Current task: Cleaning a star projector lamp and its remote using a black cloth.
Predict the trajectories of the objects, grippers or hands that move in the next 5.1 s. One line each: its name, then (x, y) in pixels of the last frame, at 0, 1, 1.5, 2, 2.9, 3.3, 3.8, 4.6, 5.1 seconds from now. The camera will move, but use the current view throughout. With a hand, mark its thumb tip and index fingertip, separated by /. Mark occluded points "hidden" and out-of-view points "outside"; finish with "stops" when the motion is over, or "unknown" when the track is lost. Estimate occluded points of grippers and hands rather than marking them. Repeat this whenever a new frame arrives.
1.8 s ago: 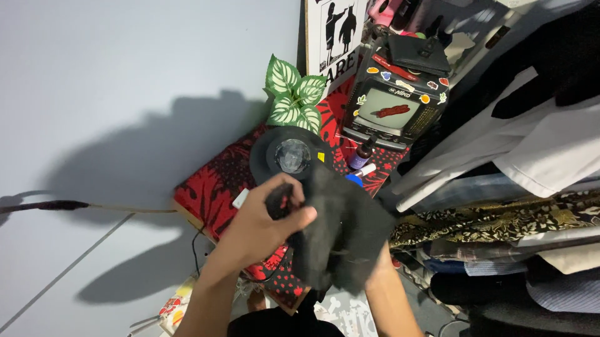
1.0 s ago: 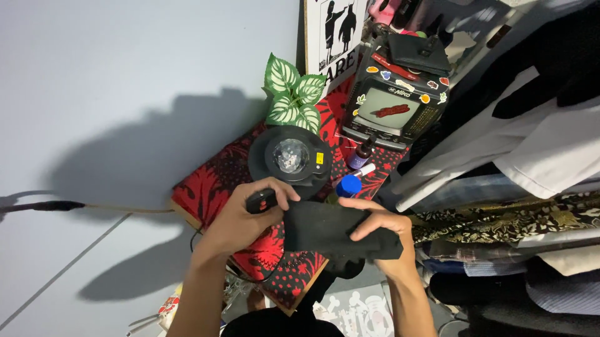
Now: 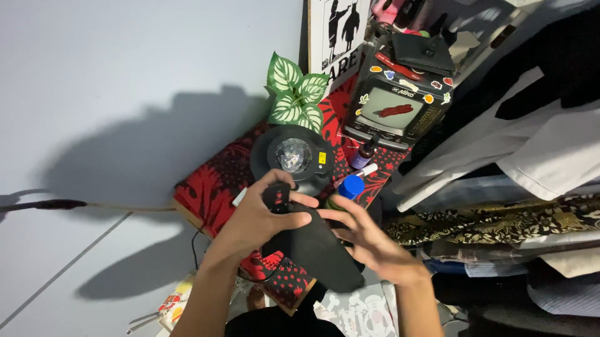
black cloth: (317, 249) (327, 249) (346, 236) (332, 226) (329, 217) (333, 216) (329, 226) (325, 230) (322, 237)
black remote control: (277, 206) (284, 212) (296, 226) (309, 232) (315, 209) (318, 206) (318, 210) (314, 202) (312, 198)
left hand: (305, 219)/(292, 192) (314, 225)/(307, 193) (292, 186)/(298, 176) (318, 191)/(325, 190) (318, 194)/(320, 168) (318, 197)/(321, 173) (315, 193)/(320, 171) (312, 190)/(315, 164) (306, 185)/(311, 160)
right hand: (380, 266)/(337, 197) (339, 220)/(320, 226) (356, 215)/(358, 199) (334, 211)/(335, 198) (335, 200)/(337, 184) (340, 201)/(341, 185) (335, 213)/(334, 199) (330, 209)/(332, 196) (326, 219)/(327, 205)

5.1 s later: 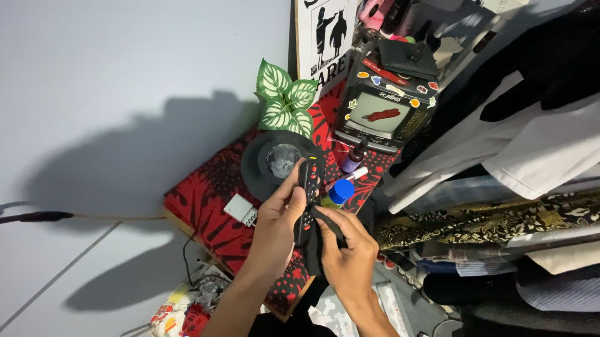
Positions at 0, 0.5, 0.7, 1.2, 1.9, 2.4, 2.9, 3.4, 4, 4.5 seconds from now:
black cloth: (318, 239) (313, 238) (316, 229) (311, 245) (315, 253) (319, 259) (310, 260) (326, 223) (318, 228) (324, 230)
black remote control: (307, 200) (300, 196) (300, 197) (298, 189) (308, 195) (305, 203) (302, 197) (307, 204) (305, 204) (311, 207)
left hand: (301, 188)/(306, 163) (289, 181)/(298, 154) (289, 182)/(297, 156) (279, 177)/(289, 154) (289, 185)/(300, 163) (285, 187)/(298, 168) (284, 184)/(294, 162) (287, 187)/(304, 169) (296, 188)/(301, 165) (305, 195)/(307, 169)
right hand: (321, 221)/(322, 207) (315, 217)/(313, 204) (321, 208)/(320, 194) (317, 228)/(311, 215) (323, 233)/(318, 219) (321, 243)/(315, 227) (312, 245)/(306, 231) (332, 208)/(332, 192) (316, 220)/(316, 203) (322, 211)/(324, 199)

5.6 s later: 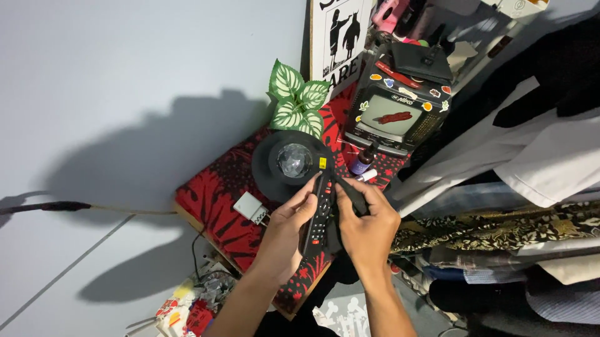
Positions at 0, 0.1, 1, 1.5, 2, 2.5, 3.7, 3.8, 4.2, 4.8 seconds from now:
black cloth: (345, 204) (343, 210) (353, 201) (318, 206) (320, 212) (316, 209) (327, 221) (321, 242) (320, 246) (321, 230)
black remote control: (320, 214) (317, 213) (305, 210) (303, 195) (304, 200) (301, 197) (303, 198) (302, 197) (313, 200) (299, 206)
left hand: (312, 195)/(324, 176) (309, 192)/(322, 174) (299, 184)/(326, 180) (290, 171)/(319, 164) (294, 174)/(323, 164) (287, 172)/(315, 160) (284, 171)/(320, 158) (281, 168)/(316, 155) (296, 178)/(323, 173) (283, 186)/(310, 170)
right hand: (340, 189)/(346, 179) (338, 194)/(344, 185) (360, 178)/(366, 164) (320, 229)/(304, 208) (322, 207)/(314, 179) (322, 206)/(309, 183) (329, 210)/(323, 191) (328, 220)/(323, 203) (326, 234)/(318, 216) (324, 213)/(319, 195)

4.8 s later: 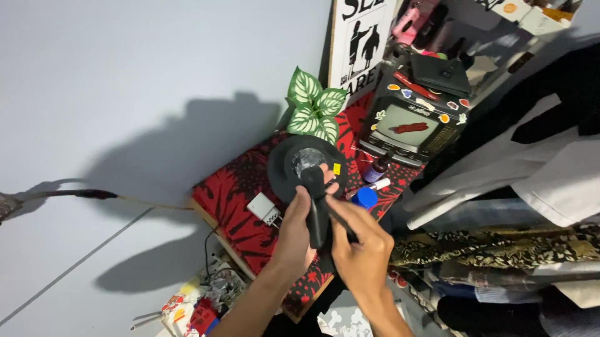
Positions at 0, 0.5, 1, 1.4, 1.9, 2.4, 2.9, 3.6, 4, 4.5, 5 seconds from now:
black cloth: (335, 232) (338, 256) (336, 261) (345, 262) (360, 257) (389, 233) (395, 216) (348, 176) (364, 213) (351, 228) (371, 253)
black remote control: (316, 206) (284, 210) (249, 218) (254, 231) (260, 223) stops
round black star projector lamp: (307, 167) (307, 167) (307, 167) (307, 167) (307, 167) (307, 167) (307, 167) (307, 167) (307, 167) (315, 174) (333, 192)
yellow bottle with blue cap: (363, 199) (363, 199) (363, 199) (363, 199) (359, 206) (410, 185) (402, 150) (361, 122) stops
dark bottle with purple label: (376, 169) (376, 169) (376, 169) (376, 169) (376, 169) (383, 169) (377, 137) (349, 93) hidden hidden hidden
left hand: (298, 186)/(325, 172) (277, 188)/(267, 175) (251, 200)/(240, 188) (255, 206)/(235, 186) (279, 188)/(261, 176) (371, 181)/(370, 145) (366, 139)/(375, 127) (342, 110)/(348, 91) (292, 172)/(287, 160) (287, 189)/(274, 172) (297, 202)/(281, 174)
right hand: (338, 215)/(335, 197) (332, 227)/(330, 209) (331, 229)/(328, 213) (341, 233)/(341, 216) (347, 219)/(363, 200) (390, 193)/(402, 187) (384, 161)/(391, 153) (347, 131)/(362, 118) (363, 170)/(360, 167) (354, 185)/(342, 192) (377, 212)/(362, 208)

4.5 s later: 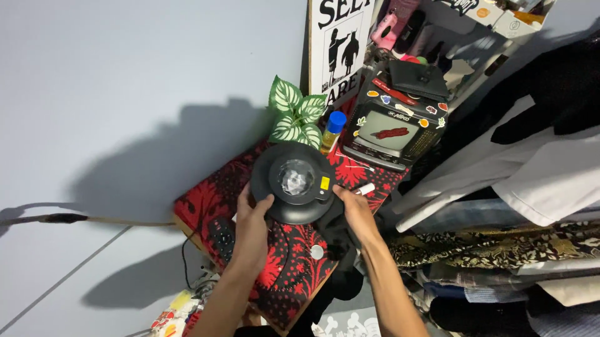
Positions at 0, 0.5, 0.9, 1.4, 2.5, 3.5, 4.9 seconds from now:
black cloth: (337, 232) (356, 257) (402, 223) (316, 165) (318, 171) (364, 259) (342, 245)
round black star projector lamp: (293, 182) (310, 199) (314, 211) (319, 213) (317, 215) (320, 210) (319, 210)
left hand: (270, 197)/(257, 180) (279, 210)/(264, 182) (282, 214)/(276, 190) (282, 213)/(278, 191) (286, 215)/(277, 193) (291, 219)/(277, 193) (292, 222)/(274, 195)
right hand: (338, 189)/(328, 196) (361, 216)/(347, 212) (412, 199)/(410, 192) (329, 168)/(311, 155) (343, 194)/(315, 179) (367, 228)/(357, 204) (349, 266)/(345, 227)

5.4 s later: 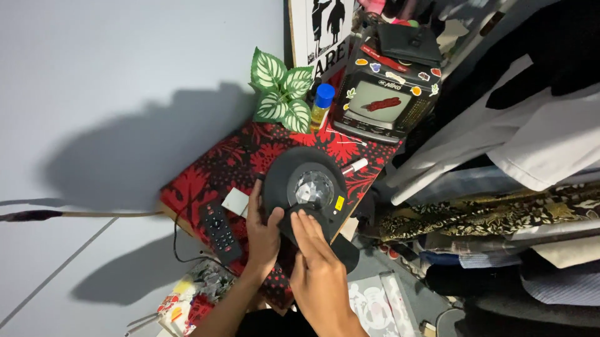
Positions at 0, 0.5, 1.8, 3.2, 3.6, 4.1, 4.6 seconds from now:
black cloth: (337, 251) (337, 258) (291, 151) (346, 207) (326, 220) (339, 218) (342, 152)
right hand: (305, 252)/(298, 215) (283, 209)/(283, 176) (327, 170)/(292, 168) (342, 231)/(335, 198) (319, 249)/(313, 212) (353, 197)/(347, 171) (361, 161)/(353, 133)

